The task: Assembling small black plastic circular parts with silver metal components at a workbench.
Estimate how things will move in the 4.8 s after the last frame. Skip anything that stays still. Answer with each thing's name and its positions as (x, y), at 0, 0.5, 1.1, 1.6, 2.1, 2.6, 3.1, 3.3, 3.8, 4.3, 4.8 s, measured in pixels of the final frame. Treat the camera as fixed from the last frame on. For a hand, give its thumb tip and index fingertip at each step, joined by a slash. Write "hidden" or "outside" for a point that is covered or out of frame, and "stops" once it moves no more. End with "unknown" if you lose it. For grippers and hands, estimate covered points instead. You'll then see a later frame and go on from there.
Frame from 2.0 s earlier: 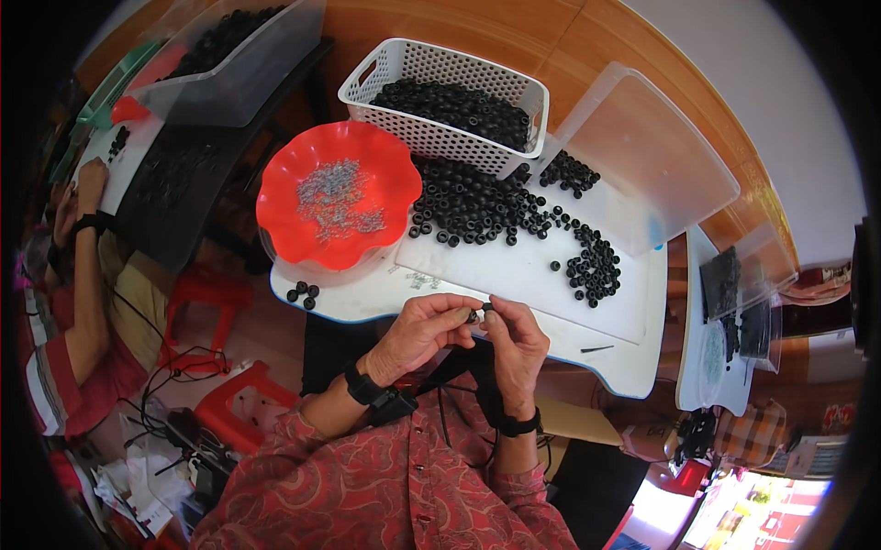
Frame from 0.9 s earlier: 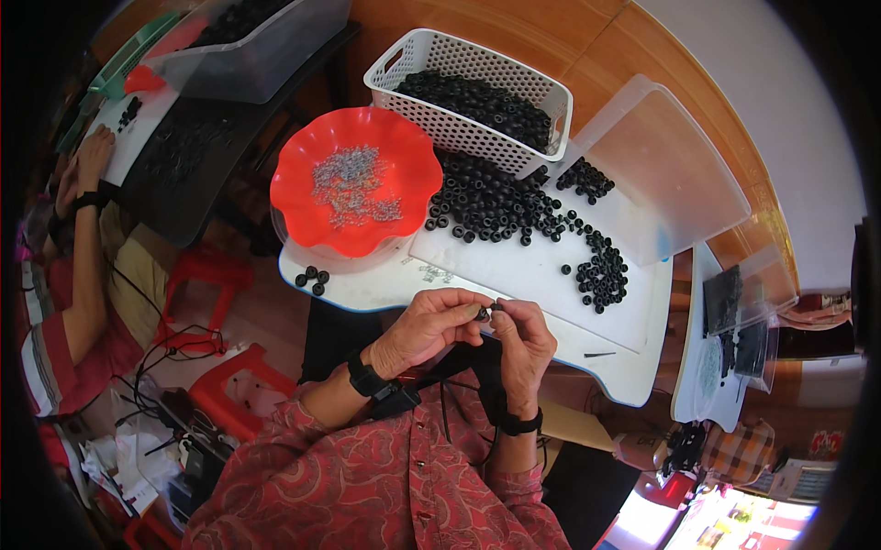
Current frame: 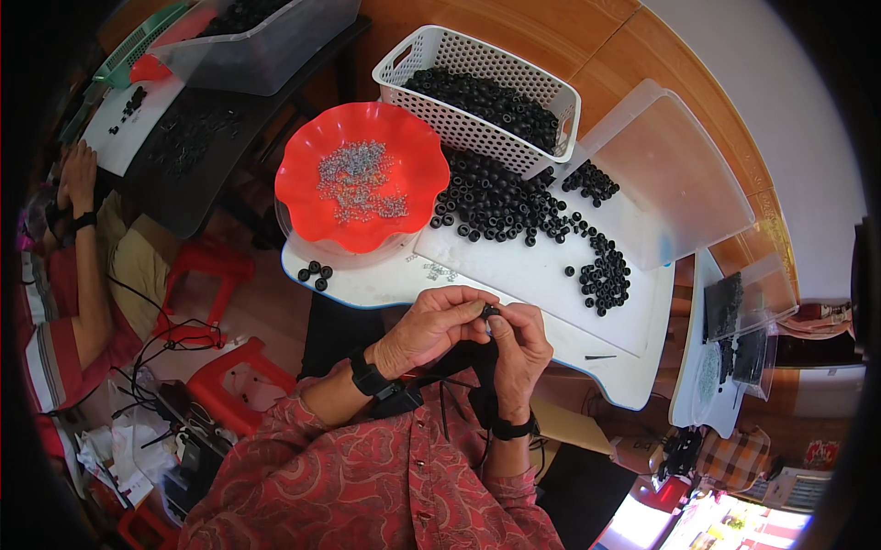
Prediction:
black round plastic housing: (486, 312) (486, 312) (484, 314) (484, 320) (480, 322) (472, 322) (470, 325) (470, 326) (466, 330) (463, 334) (455, 312)
small black plastic insert: (494, 312) (493, 312) (491, 316) (491, 323) (486, 325) (481, 326) hidden hidden hidden hidden hidden
left hand: (474, 304)/(494, 299) (475, 305)/(493, 300) (471, 307)/(483, 302) (472, 315)/(482, 309) (470, 317)/(479, 308) (461, 316)/(475, 310) (464, 318)/(473, 313) (466, 318)/(475, 313) (466, 324)/(470, 319) (454, 308)/(467, 308) (446, 308)/(468, 302)
right hand: (492, 318)/(498, 308) (492, 319)/(498, 309) (491, 322)/(495, 314) (489, 329)/(493, 319) (485, 330)/(488, 323) (481, 331)/(485, 326) (476, 333)/(483, 326) (475, 332)/(480, 324) (468, 333)/(472, 328) (480, 330)/(481, 321) (447, 325)/(461, 293)

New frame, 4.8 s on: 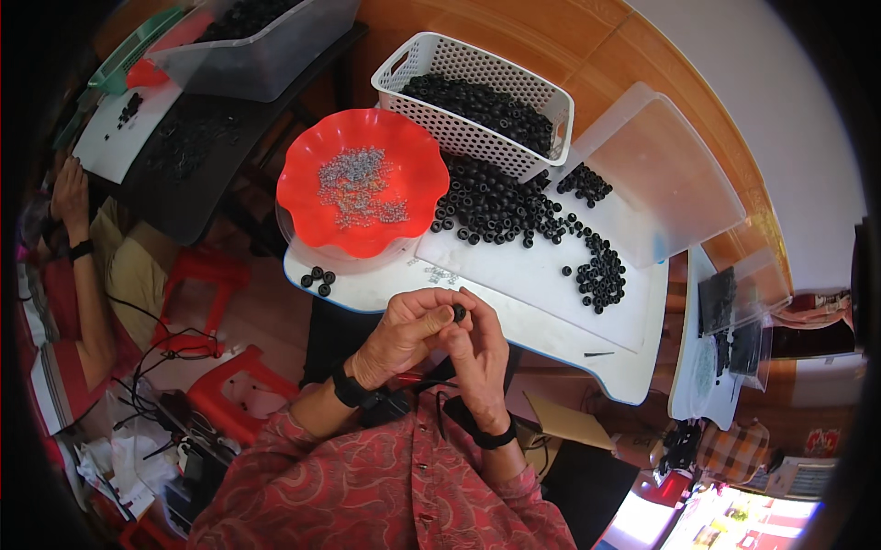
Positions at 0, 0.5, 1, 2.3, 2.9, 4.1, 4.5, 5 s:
black round plastic housing: (458, 313) (449, 315) (445, 319) (452, 314) (453, 321) hidden (486, 305) (480, 303)
left hand: (450, 310)/(471, 303) (435, 308)/(461, 308) (428, 310)/(451, 295) (440, 305)/(457, 293) (444, 317)/(464, 311) (470, 304)/(484, 304) (481, 314)/(495, 291) (478, 317)/(486, 291)
right hand: (451, 326)/(463, 295) (422, 333)/(452, 286) (448, 335)/(462, 296) (455, 325)/(468, 302) (419, 316)/(449, 291) (481, 318)/(481, 306) (496, 315)/(498, 305) (492, 316)/(495, 307)

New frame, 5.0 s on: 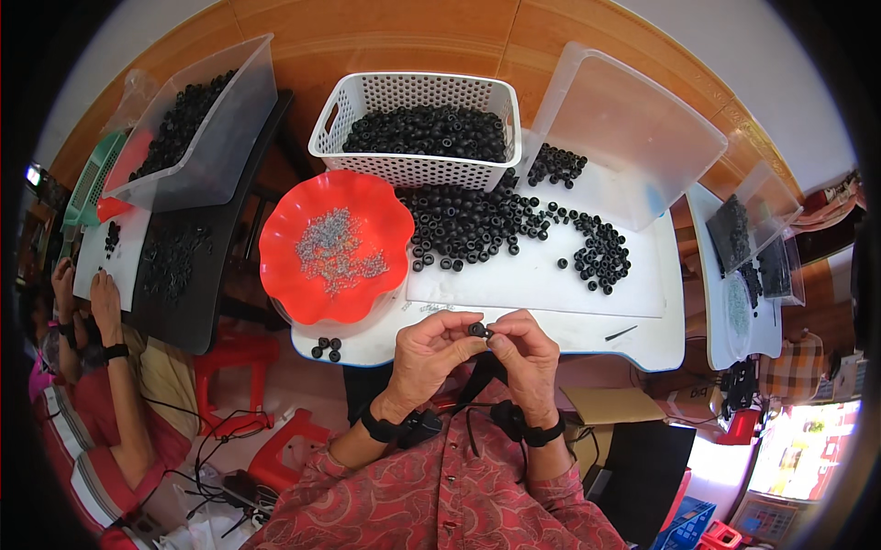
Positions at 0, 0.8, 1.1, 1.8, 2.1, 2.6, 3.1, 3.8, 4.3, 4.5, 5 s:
black round plastic housing: (476, 330) (470, 333) (473, 341) (473, 340) (475, 342) (474, 346) (483, 342) (477, 349) stops
small black plastic insert: (487, 333) (480, 339) (483, 346) (481, 347) (479, 349) hidden hidden hidden hidden hidden hidden
left hand: (478, 344)/(479, 316) (473, 346)/(476, 318) (475, 351)/(479, 324) (464, 344)/(471, 326) (464, 343)/(472, 327) (463, 339)/(458, 320) (472, 353)/(473, 320) (484, 376)/(489, 321) (473, 356)/(484, 322) (472, 355)/(481, 321) (475, 377)/(485, 320)
right hand: (492, 339)/(492, 330) (487, 350)/(485, 337) (485, 357)/(486, 345) (483, 354)/(487, 342) (479, 355)/(486, 320) (471, 359)/(473, 327) (479, 357)/(484, 328) (478, 364)/(482, 338) (474, 366)/(476, 335) (471, 367)/(474, 333) (473, 370)/(478, 339)

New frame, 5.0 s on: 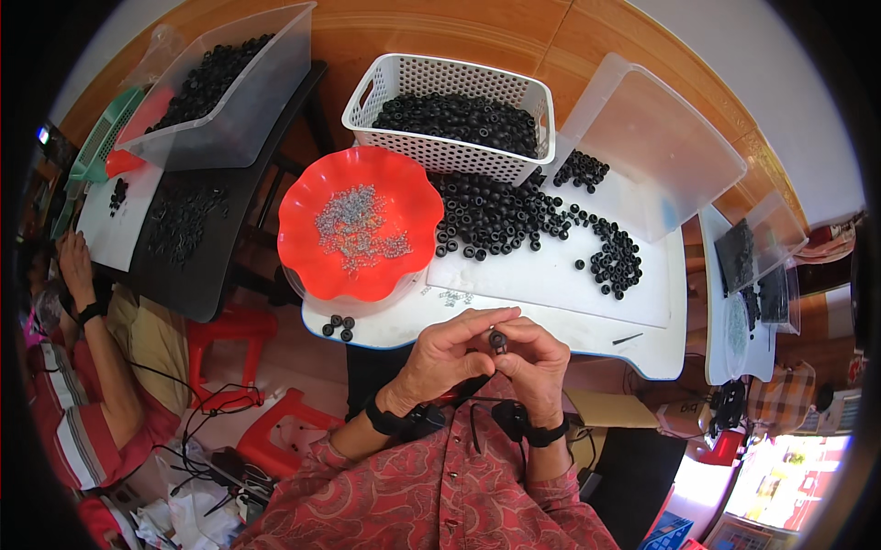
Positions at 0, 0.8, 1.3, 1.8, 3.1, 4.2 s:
black round plastic housing: (497, 340) (490, 347) (486, 346) (483, 342) (489, 342) (479, 340)
left hand: (498, 366)/(509, 310) (497, 387)/(507, 319) (485, 353)/(503, 316) (482, 347)/(498, 312) (494, 373)/(503, 323) (479, 367)/(482, 301)
right hand: (491, 360)/(500, 329) (486, 361)/(496, 339) (479, 366)/(490, 338) (475, 364)/(483, 327) (485, 356)/(495, 337) (470, 353)/(479, 322)

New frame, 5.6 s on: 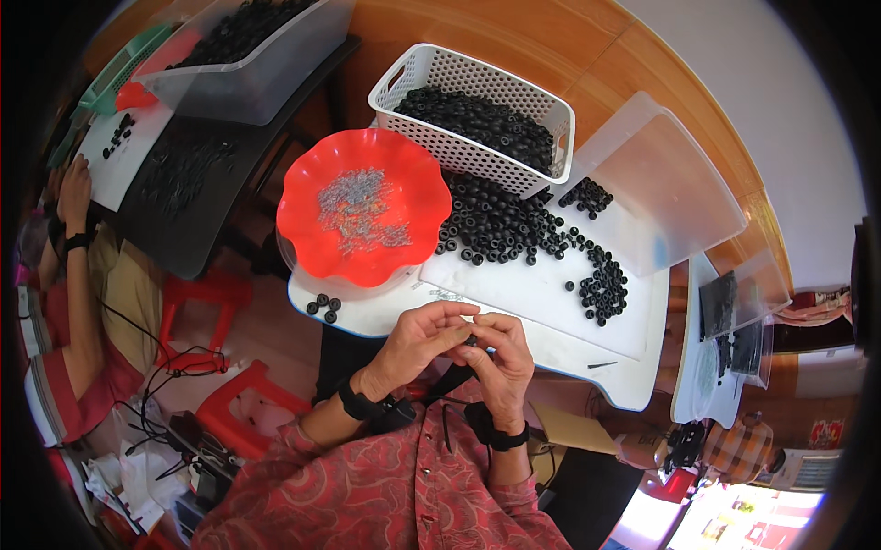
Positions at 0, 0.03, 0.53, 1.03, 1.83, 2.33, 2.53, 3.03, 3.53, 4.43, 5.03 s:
black round plastic housing: (471, 340) (470, 340) (467, 328) (458, 316) (455, 315) (453, 314) (452, 314) (455, 319) (458, 326) stops
small black plastic insert: hidden hidden (472, 330) (506, 305) (514, 293) stops
left hand: (465, 327)/(478, 311) (466, 327)/(477, 311) (458, 318)/(473, 316) (447, 307)/(461, 307) (456, 319)/(460, 310) (451, 316)/(456, 305) (445, 311)/(453, 302) (443, 311)/(458, 309) (449, 320)/(462, 316) stops
right hand: (461, 350)/(471, 327) (461, 350)/(471, 326) (466, 342)/(478, 331) (505, 311)/(510, 308) (459, 329)/(463, 313) (456, 332)/(464, 312) (459, 330)/(464, 312) (466, 334)/(472, 328) (463, 336)/(475, 332) (467, 333)/(469, 328) (521, 305)/(526, 291)

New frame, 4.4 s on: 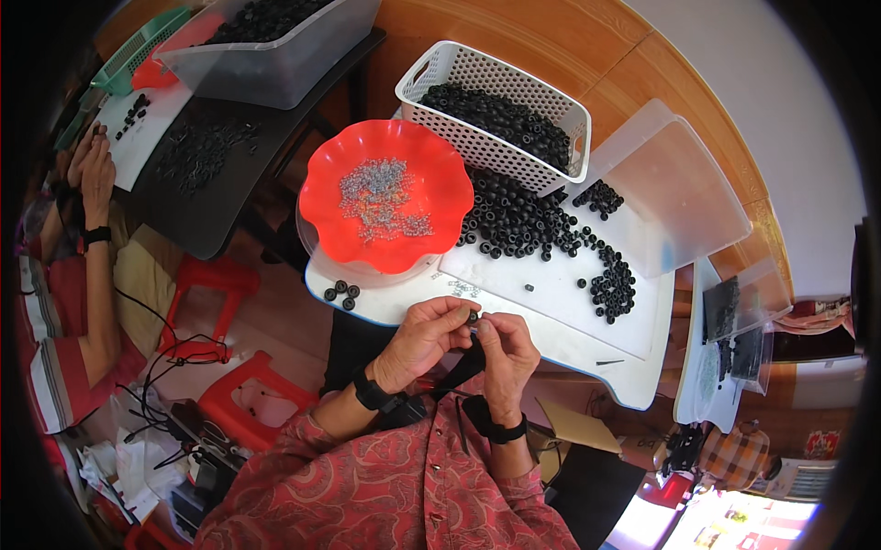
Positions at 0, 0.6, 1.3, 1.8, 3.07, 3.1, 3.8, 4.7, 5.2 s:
small black plastic insert: (529, 287) (529, 287) (488, 312) (490, 314) (479, 319) (479, 319) hidden hidden hidden
left hand: (462, 309)/(476, 307) (462, 311)/(476, 309) (467, 313)/(484, 303) (463, 311)/(481, 306) (463, 312)/(479, 303) (463, 312)/(478, 304) (460, 313)/(471, 311) (462, 320)/(469, 316) (463, 328)/(470, 328)
right hand: (484, 325)/(485, 320) (534, 300)/(540, 287) (492, 318)/(494, 308) (491, 321)/(493, 310) (486, 326)/(488, 317) (485, 325)/(488, 317) (475, 327)/(482, 318) (474, 333)/(480, 327) (473, 344)/(476, 335)

